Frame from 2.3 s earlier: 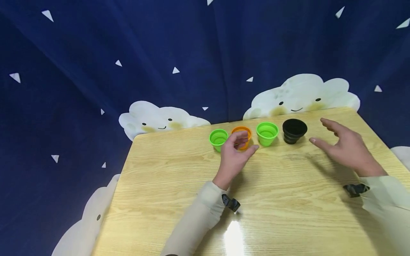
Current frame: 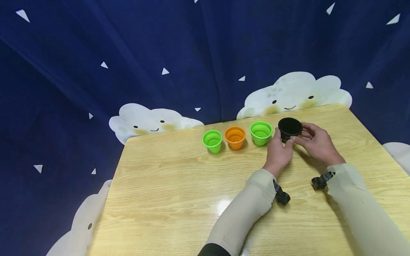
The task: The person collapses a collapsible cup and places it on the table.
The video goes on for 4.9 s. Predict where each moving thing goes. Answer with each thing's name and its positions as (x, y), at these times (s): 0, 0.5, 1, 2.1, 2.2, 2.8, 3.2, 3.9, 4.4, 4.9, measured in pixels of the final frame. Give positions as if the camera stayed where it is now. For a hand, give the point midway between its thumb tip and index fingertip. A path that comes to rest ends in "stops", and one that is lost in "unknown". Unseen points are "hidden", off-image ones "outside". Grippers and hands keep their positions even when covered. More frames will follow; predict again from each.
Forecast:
black collapsible cup: (290, 129) (295, 130) (292, 132) (260, 144) (258, 145) (253, 145) (252, 146) (251, 151) (253, 153) (254, 150)
left hand: (286, 131) (291, 133) (284, 135) (257, 145) (255, 145) (250, 146) stops
right hand: (298, 129) (304, 129) (302, 130) (268, 139) (267, 139) (260, 147) (256, 146) (258, 146) (260, 143) (259, 141)

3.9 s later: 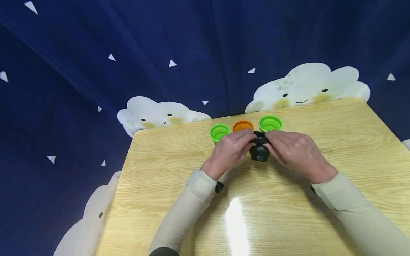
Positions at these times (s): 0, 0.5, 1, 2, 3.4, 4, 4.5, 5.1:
black collapsible cup: (259, 146) (262, 148) (263, 145) (264, 137) (258, 131) (261, 134) stops
right hand: (267, 141) (269, 138) (269, 136) (274, 130) (268, 139) (269, 141) (271, 139) (272, 133)

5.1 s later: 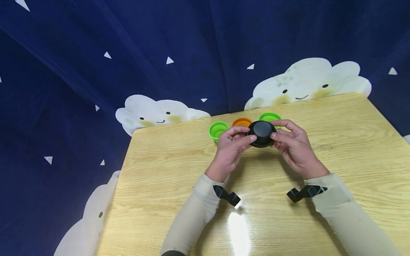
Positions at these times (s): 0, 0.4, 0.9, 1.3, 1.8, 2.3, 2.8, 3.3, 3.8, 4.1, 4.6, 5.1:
left hand: (253, 134) (253, 135) (254, 134) (254, 132) (253, 128) (252, 127) (252, 131) (254, 131) (254, 132) (253, 131) (253, 129) (249, 126)
right hand: (272, 130) (271, 129) (271, 128) (272, 129) (271, 125) (270, 127) (266, 130) (268, 131) (266, 131) (264, 132) (266, 130) (263, 137)

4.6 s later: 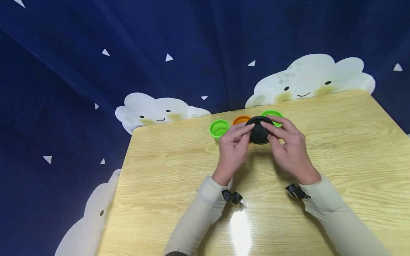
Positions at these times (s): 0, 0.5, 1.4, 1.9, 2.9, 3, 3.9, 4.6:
black collapsible cup: (259, 130) (259, 131) (260, 131) (264, 127) (282, 123) (283, 123) (299, 125) (305, 127)
left hand: (254, 127) (250, 124) (256, 132) (259, 130) (277, 125) (279, 126) (295, 128) (302, 131)
right hand: (267, 128) (264, 135) (269, 133) (274, 131) (291, 125) (293, 125) (307, 128) (314, 128)

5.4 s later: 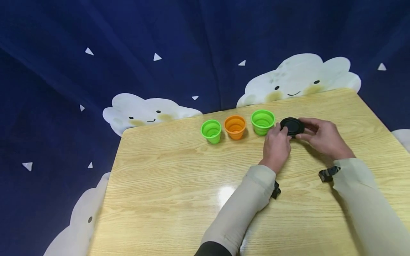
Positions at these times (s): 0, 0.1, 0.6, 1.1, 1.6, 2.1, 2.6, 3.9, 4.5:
left hand: (290, 132) (290, 131) (291, 133) (290, 135) (289, 134) (289, 134) (275, 134) (259, 124) (263, 122)
right hand: (299, 128) (300, 127) (300, 127) (299, 127) (299, 127) (300, 126) (295, 128) (275, 122) (276, 120)

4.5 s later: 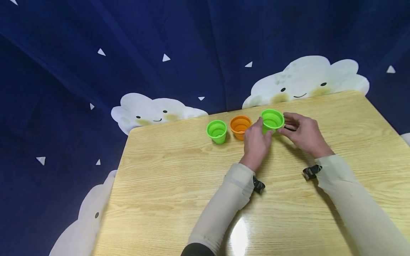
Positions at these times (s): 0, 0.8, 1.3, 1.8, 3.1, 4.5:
green collapsible cup: (272, 122) (272, 126) (266, 131) (266, 131) (263, 136) (269, 137)
left hand: (268, 123) (266, 125) (262, 129) (262, 133) (258, 133) (258, 139)
right hand: (282, 122) (283, 122) (279, 129) (277, 131) (268, 133) (273, 128)

